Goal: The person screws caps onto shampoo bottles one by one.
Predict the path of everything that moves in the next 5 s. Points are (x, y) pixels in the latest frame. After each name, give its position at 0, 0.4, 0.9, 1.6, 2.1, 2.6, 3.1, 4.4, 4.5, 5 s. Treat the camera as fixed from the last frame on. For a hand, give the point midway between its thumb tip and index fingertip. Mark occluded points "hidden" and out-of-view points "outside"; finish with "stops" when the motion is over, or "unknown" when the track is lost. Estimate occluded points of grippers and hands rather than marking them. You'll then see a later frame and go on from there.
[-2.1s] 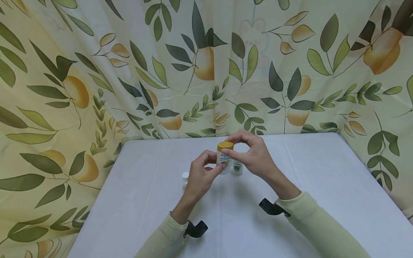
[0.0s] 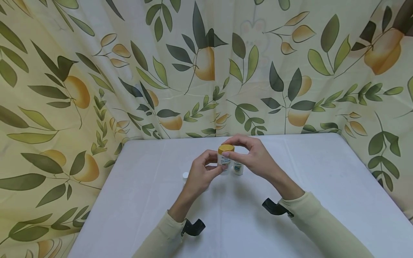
small white shampoo bottle: (225, 161) (223, 165) (222, 167) (219, 172) (218, 175) (219, 177) (217, 180) stops
gold oval bottle cap: (226, 148) (224, 153) (222, 156) (219, 161) (218, 163) (218, 167) (217, 169) hidden hidden hidden
left hand: (232, 161) (231, 162) (230, 163) (227, 166) (226, 169) (226, 172) (225, 174) (240, 162) (241, 161) (244, 159)
right hand: (231, 151) (230, 155) (227, 158) (225, 162) (224, 165) (224, 168) (224, 170) (254, 156) (256, 157) (262, 163)

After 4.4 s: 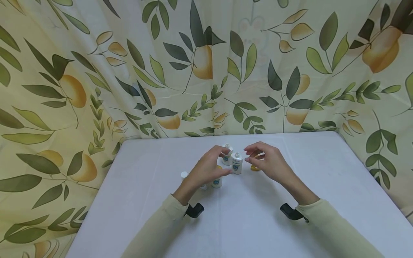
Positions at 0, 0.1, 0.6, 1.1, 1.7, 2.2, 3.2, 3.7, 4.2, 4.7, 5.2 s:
small white shampoo bottle: (237, 164) (237, 164) (237, 164) (237, 164) (236, 165) (235, 167) (225, 149) (218, 144) stops
gold oval bottle cap: (256, 168) (256, 168) (256, 168) (256, 168) (256, 167) (255, 167) (254, 166) (252, 163) (250, 158) (246, 154) (245, 151)
left hand: (238, 161) (239, 160) (242, 158) (244, 158) (244, 162) (243, 161) (232, 143) (224, 136) (224, 137) (225, 142) (225, 147)
right hand: (252, 155) (254, 156) (260, 162) (263, 164) (265, 166) (264, 168) (261, 167) (260, 164) (257, 160) (252, 155) (249, 151)

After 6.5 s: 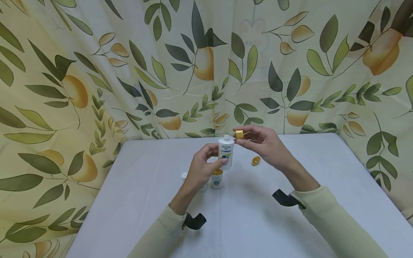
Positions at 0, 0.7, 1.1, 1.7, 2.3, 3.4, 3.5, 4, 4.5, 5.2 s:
gold oval bottle cap: (239, 134) (232, 134) (231, 137) (230, 137) (229, 138) (226, 139) stops

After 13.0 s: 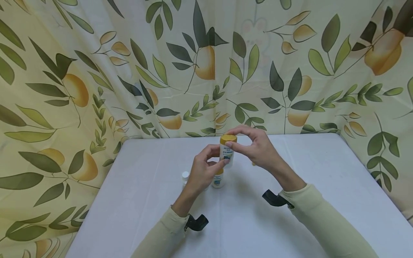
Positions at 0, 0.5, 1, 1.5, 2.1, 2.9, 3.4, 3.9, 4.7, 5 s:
small white shampoo bottle: (226, 153) (226, 153) (227, 155) (229, 155) (234, 158) (235, 163) (234, 165) (233, 169) (232, 175) (232, 177)
gold oval bottle cap: (228, 139) (228, 139) (229, 142) (231, 143) (236, 147) (237, 152) (236, 155) (235, 159) (234, 164) (233, 166)
left hand: (234, 154) (233, 154) (234, 156) (236, 156) (240, 154) (245, 157) (243, 160) (242, 163) (241, 169) (241, 170)
right hand: (235, 140) (233, 140) (235, 143) (237, 144) (242, 148) (244, 154) (242, 157) (242, 160) (240, 165) (240, 167)

